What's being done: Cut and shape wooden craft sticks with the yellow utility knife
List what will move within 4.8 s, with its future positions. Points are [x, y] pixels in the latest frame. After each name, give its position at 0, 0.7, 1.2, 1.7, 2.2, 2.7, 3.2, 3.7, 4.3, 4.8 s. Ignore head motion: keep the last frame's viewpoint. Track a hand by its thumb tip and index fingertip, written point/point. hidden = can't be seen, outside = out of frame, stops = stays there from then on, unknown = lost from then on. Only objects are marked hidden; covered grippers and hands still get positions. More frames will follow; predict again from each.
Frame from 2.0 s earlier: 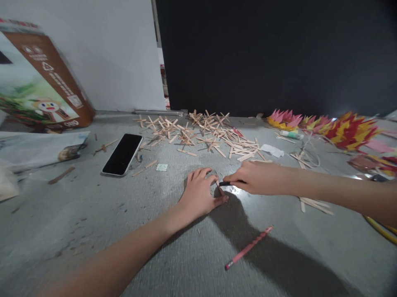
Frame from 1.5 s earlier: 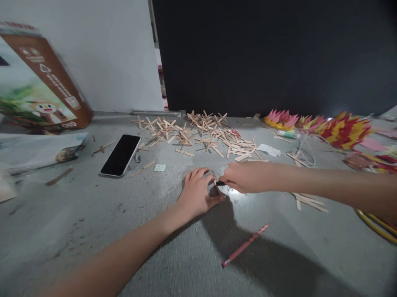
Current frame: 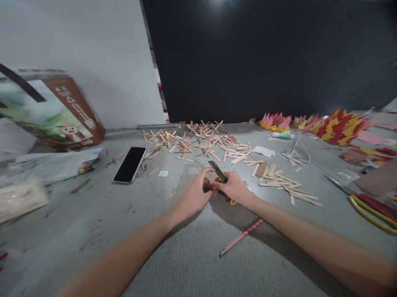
yellow and black utility knife: [221, 175] [217, 154] [213, 165] [209, 170] [208, 170] [208, 172] [210, 177] [208, 168] [214, 159] [212, 165]
wooden craft stick: [210, 185] [195, 159] [190, 159] [191, 160] [192, 160] [191, 160] [190, 159] [191, 158] [204, 169] [197, 160]
left hand: [215, 191]/[216, 172] [204, 165]/[195, 152] [197, 163]/[191, 153] [198, 162]/[192, 156] [198, 161]/[193, 156] [196, 163]/[194, 157] [196, 162]/[194, 156] [196, 161]/[191, 162] [205, 172]/[206, 179] [196, 165]/[197, 173]
right hand: [209, 183]/[218, 188] [211, 156]/[212, 158] [211, 169]/[206, 160] [209, 173]/[201, 163] [209, 174]/[200, 162] [206, 174]/[198, 164] [206, 168]/[199, 163] [208, 166]/[203, 159] [207, 162]/[208, 165] [210, 166]/[208, 163]

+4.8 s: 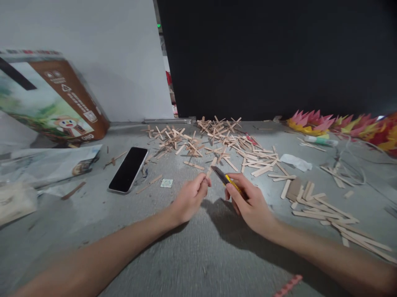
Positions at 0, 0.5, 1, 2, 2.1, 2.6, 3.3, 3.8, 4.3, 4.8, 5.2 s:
yellow and black utility knife: [230, 182] [230, 186] [229, 187] [226, 202] [224, 203] [223, 206] [231, 176] [228, 193] [235, 199] [231, 199] [241, 177]
wooden craft stick: [209, 172] [209, 171] [210, 171] [208, 170] [207, 170] [205, 170] [208, 170] [217, 175] [217, 178] [220, 179] [207, 168]
left hand: [208, 179]/[209, 189] [207, 181]/[209, 188] [207, 181]/[208, 189] [206, 179]/[207, 188] [206, 178]/[206, 188] [206, 177]/[205, 188] [208, 177]/[208, 187] [214, 188]/[214, 196] [214, 186]/[212, 197] [217, 190]/[219, 198] [210, 179]/[213, 175]
right hand: [228, 185]/[224, 178] [229, 190]/[221, 173] [228, 189]/[220, 174] [221, 190]/[216, 175] [220, 190]/[214, 175] [218, 191]/[211, 175] [224, 182]/[220, 176] [228, 190]/[213, 178] [228, 193]/[217, 186] [226, 193]/[214, 184] [228, 176]/[226, 177]

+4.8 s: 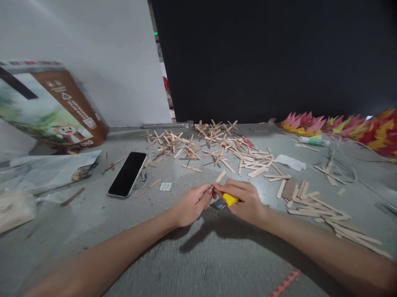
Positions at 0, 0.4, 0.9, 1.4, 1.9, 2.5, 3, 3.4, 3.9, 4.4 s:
yellow and black utility knife: [228, 200] [237, 178] [192, 166] [220, 159] [216, 178] [215, 173] [211, 175] [218, 165] [226, 175] [215, 180]
wooden craft stick: [217, 181] [205, 171] [185, 170] [185, 168] [191, 168] [197, 173] [196, 173] [191, 167] [200, 168] [203, 172]
wooden craft stick: [192, 168] [192, 168] [199, 167] [205, 166] [199, 176] [199, 181] [197, 182] [201, 176] [204, 170] [204, 170]
left hand: [214, 191]/[217, 199] [208, 180]/[211, 177] [192, 174]/[191, 173] [192, 174]/[193, 180] [197, 175]/[194, 166] [202, 178]/[205, 176] [201, 178]/[202, 174] [197, 172]/[195, 174] [202, 174]/[200, 180] [205, 176]/[205, 183]
right hand: [224, 194]/[212, 186] [225, 177]/[223, 178] [189, 170]/[195, 171] [212, 163]/[212, 170] [207, 181]/[199, 177] [206, 181]/[222, 188] [208, 182]/[216, 190] [213, 170]/[216, 177] [221, 180]/[219, 169] [214, 185]/[218, 193]

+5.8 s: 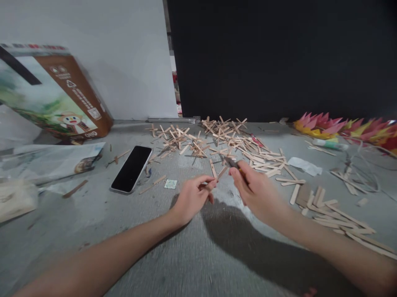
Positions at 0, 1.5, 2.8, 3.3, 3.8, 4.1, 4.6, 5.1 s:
yellow and black utility knife: [234, 166] [238, 191] [233, 192] [232, 193] [230, 194] [266, 202] [239, 194] [234, 190]
wooden craft stick: [220, 176] [230, 196] [231, 198] [232, 198] [236, 202] [233, 205] [228, 202] [228, 200]
left hand: [217, 180]/[218, 187] [232, 217]/[239, 204] [232, 218]/[239, 203] [233, 219]/[241, 205] [235, 221]/[241, 207] [234, 221]/[242, 207] [225, 214]/[230, 211] [225, 214]/[229, 211]
right hand: [230, 172]/[234, 180] [240, 193]/[246, 199] [247, 197]/[250, 203] unknown

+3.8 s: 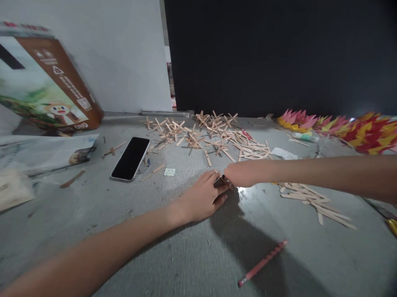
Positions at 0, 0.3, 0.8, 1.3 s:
yellow and black utility knife: [223, 178] [253, 182] [231, 177] [227, 175]
left hand: [228, 197]/[233, 187] [227, 197]/[233, 187] [220, 194]/[223, 192] [219, 194]/[222, 192]
right hand: [233, 185]/[238, 188] [235, 184]/[238, 189] [234, 178]/[237, 175] [229, 177]/[231, 175]

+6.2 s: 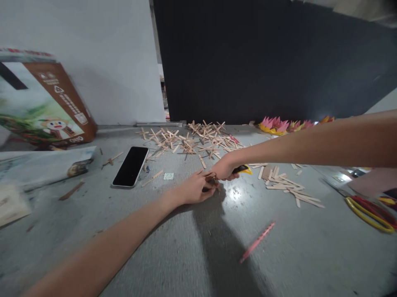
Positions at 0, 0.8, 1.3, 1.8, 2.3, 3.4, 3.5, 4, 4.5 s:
yellow and black utility knife: [217, 175] [240, 170] [233, 172] [230, 190] [232, 194] stops
wooden craft stick: [215, 184] [217, 182] [214, 182] [210, 165] [212, 167] [210, 165] stops
left hand: [215, 191]/[217, 192] [214, 186]/[219, 187] [208, 180]/[207, 182] [211, 170]/[211, 172] [213, 172]/[211, 176] stops

